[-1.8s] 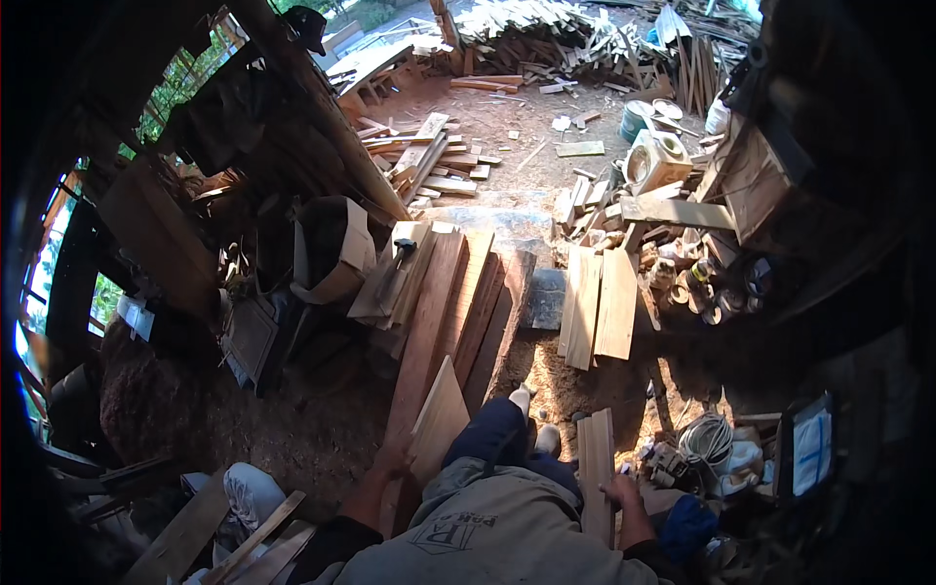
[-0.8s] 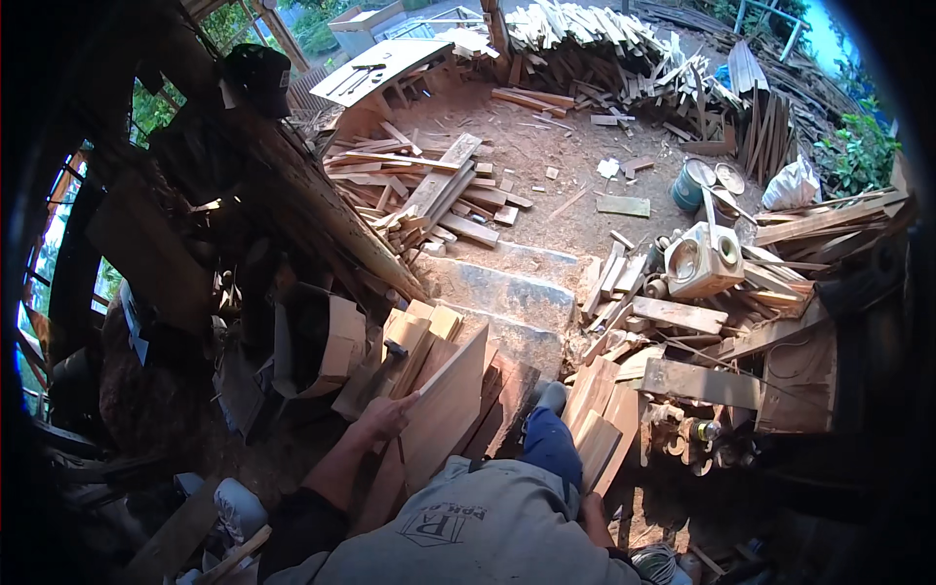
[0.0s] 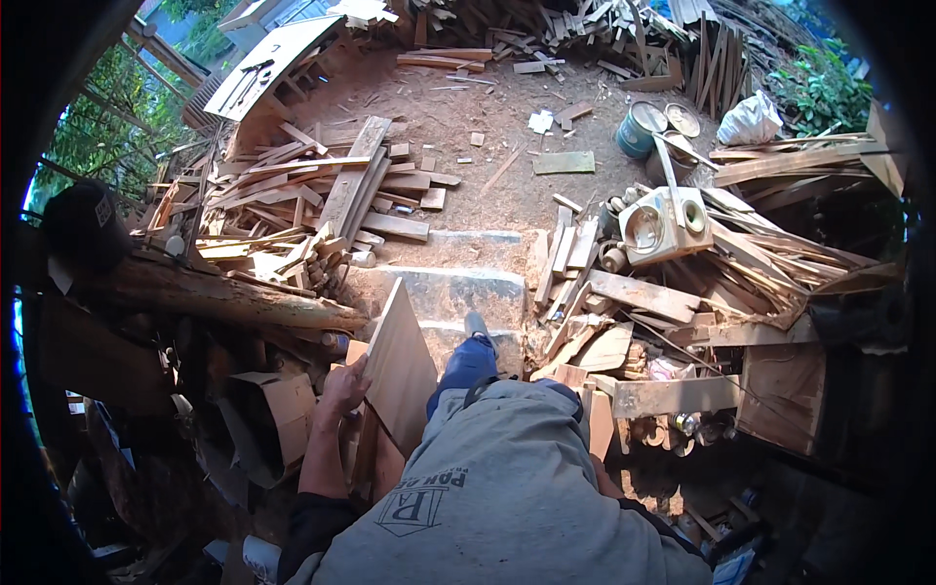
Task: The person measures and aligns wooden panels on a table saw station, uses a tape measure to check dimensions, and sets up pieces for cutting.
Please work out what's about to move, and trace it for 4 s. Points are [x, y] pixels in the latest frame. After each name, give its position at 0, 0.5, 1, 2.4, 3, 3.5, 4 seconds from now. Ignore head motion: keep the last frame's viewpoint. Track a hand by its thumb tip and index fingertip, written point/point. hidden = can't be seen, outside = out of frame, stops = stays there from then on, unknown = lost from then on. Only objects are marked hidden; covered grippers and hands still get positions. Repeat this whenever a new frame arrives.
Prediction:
plain wooden panel: [401, 366] [419, 256] [432, 150] [374, 9] outside [331, 2] [321, 17]
striped wooden panel: [592, 417] [574, 300] [553, 192] [423, 15] outside [342, 4] [343, 10]
left hand: [369, 381]/[361, 353] [388, 276]/[385, 275] [400, 151]/[401, 150] [382, 2]/[381, 2] outside [296, 45]/[294, 47] [326, 63]/[328, 69]
right hand: [585, 457]/[590, 461] [570, 354]/[581, 358] [557, 203]/[566, 209] [406, 9]/[415, 12] outside [337, 2]/[339, 1] [324, 24]/[326, 22]

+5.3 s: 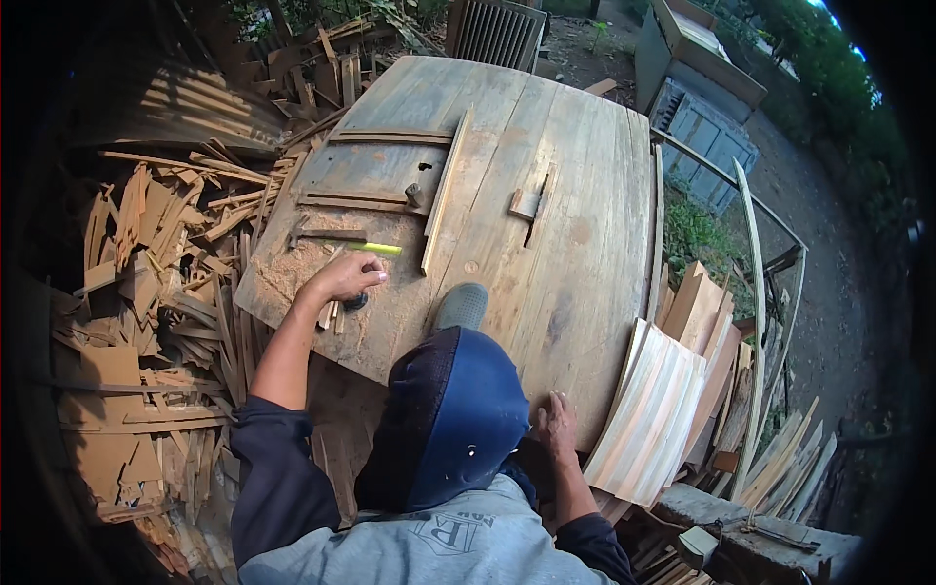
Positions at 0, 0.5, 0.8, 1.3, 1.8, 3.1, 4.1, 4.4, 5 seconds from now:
black tape measure: [355, 298] [356, 299] [377, 307] [444, 273] [526, 318] [531, 331] [546, 250] [578, 248] [572, 241]
small pale wooden block: [525, 203] [525, 203] [525, 203] [503, 279] hidden hidden hidden hidden hidden
left hand: [384, 278]/[377, 279] [361, 326]/[354, 293] [380, 330]/[371, 305] [452, 287]/[456, 294] [522, 347]/[537, 314] [422, 225]/[424, 183] [483, 232]/[487, 231] [447, 205]/[457, 180] [435, 221]/[434, 186]
right hand: [542, 411]/[553, 388] [544, 337]/[550, 326] [510, 248]/[511, 222] [499, 300]/[501, 278] [578, 363]/[564, 363] [533, 337]/[535, 338] [543, 265]/[543, 253] [577, 254]/[578, 254] [569, 245]/[571, 246]

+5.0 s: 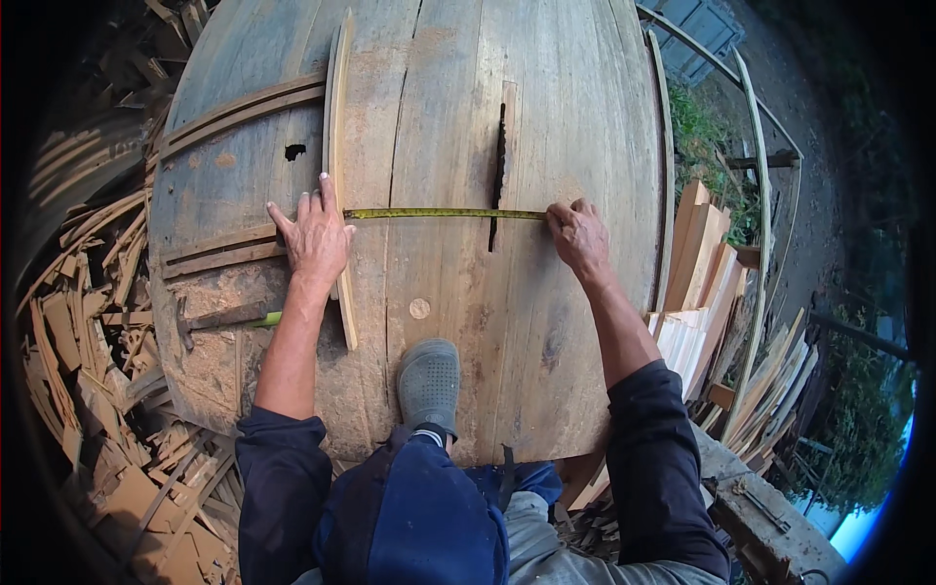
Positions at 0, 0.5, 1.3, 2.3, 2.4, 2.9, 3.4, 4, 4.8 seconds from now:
black tape measure: [559, 219] [561, 331] hidden [566, 326] stops
left hand: [341, 233]/[319, 180] [280, 228]/[256, 227] [323, 233]/[287, 203] [371, 399]/[360, 364] [343, 418]/[331, 381] [385, 443]/[379, 412] [446, 510]/[432, 481] [474, 384]/[476, 374] [481, 428]/[469, 415]
right hand: [551, 216]/[552, 213] [558, 324]/[571, 288] [289, 241]/[313, 208] [476, 414]/[474, 404] [473, 403]/[471, 392] [496, 406]/[492, 394] [505, 392]/[497, 379] [493, 471]/[520, 460] [489, 410]/[492, 393]

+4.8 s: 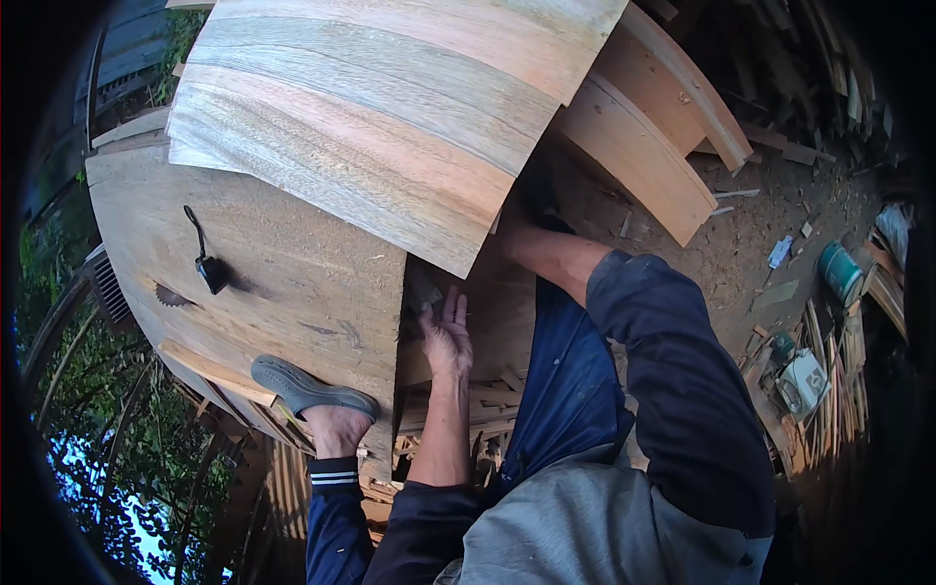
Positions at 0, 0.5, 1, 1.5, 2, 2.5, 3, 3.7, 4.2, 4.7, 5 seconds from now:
bunch of small wooden shims: [424, 292] [456, 352] [512, 390] [389, 452] [326, 575] [330, 541] hidden hidden [463, 315] [430, 262] [418, 257]
left hand: [423, 303]/[426, 293] [462, 378]/[475, 364] [503, 419]/[496, 404] [389, 512]/[340, 446] outside/[276, 572] [322, 562]/[282, 521] [414, 409]/[418, 381] [450, 340]/[459, 317] [457, 339]/[463, 323] [466, 389]/[465, 373] [473, 394]/[469, 376]
right hand: [462, 244]/[441, 231] [408, 282]/[397, 268] [484, 299]/[479, 278] [395, 463]/[358, 380] [307, 559]/[317, 536] [305, 514]/[328, 499] [424, 274]/[418, 261] [429, 254]/[436, 242] [474, 311]/[461, 281] [427, 279]/[416, 250] [421, 259]/[418, 219]

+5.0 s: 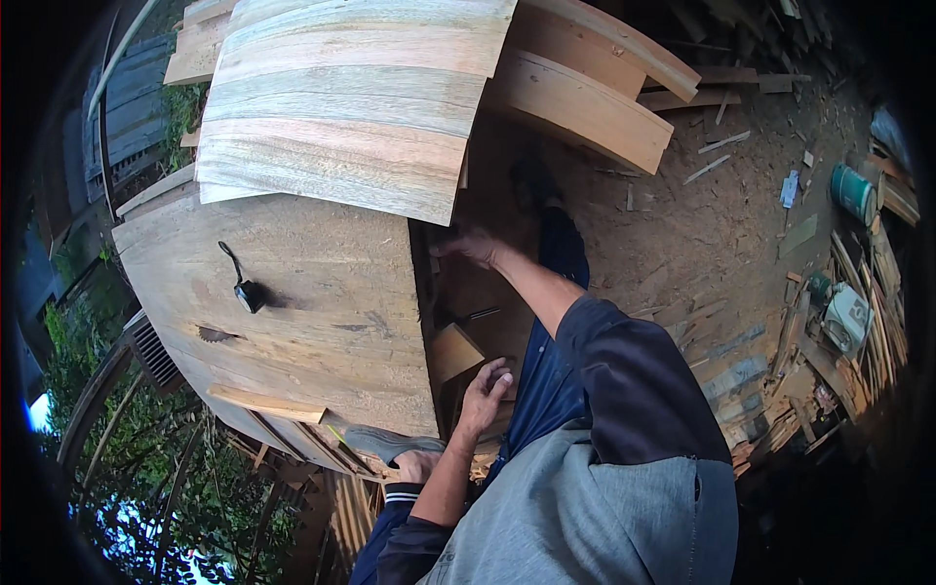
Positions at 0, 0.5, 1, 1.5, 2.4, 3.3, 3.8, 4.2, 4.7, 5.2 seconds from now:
clamp bolt with wooden block: hidden hidden hidden hidden hidden [288, 584] [249, 544] [208, 554] [228, 566] [242, 548]
left hand: [508, 376]/[503, 362] [512, 383]/[503, 368] [512, 384]/[499, 369] [525, 380]/[525, 366] [471, 342]/[458, 309] [266, 573]/[182, 541] [237, 561]/[202, 527] [204, 576]/[173, 547] [220, 582]/[179, 556] [229, 562]/[187, 538]
right hand: [434, 256]/[427, 226] [419, 271]/[415, 242] [431, 259]/[438, 221] unknown

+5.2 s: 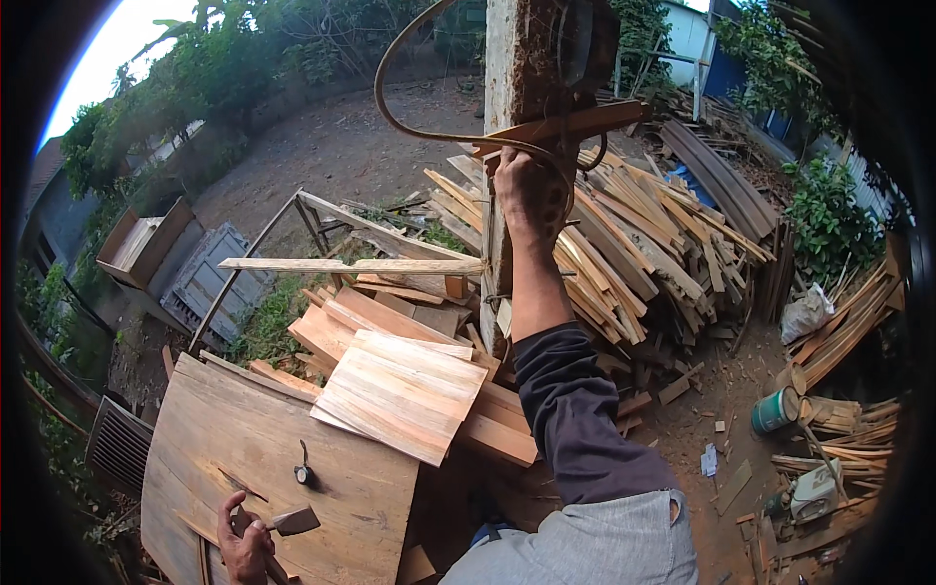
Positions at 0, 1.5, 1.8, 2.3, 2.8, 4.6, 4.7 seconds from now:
wooden saw fence with slotted arms: [197, 529] [197, 529] [197, 529] [197, 529] [197, 529] [216, 570] [220, 568]
clamp bolt with wooden block: [281, 524] [253, 553] outside outside outside outside outside
left hand: [256, 524]/[238, 495] [265, 568]/[214, 542] outside/[188, 579] outside outside outside outside
right hand: [499, 145]/[511, 157] [286, 525]/[265, 537] [265, 571]/[248, 569] outside outside outside outside

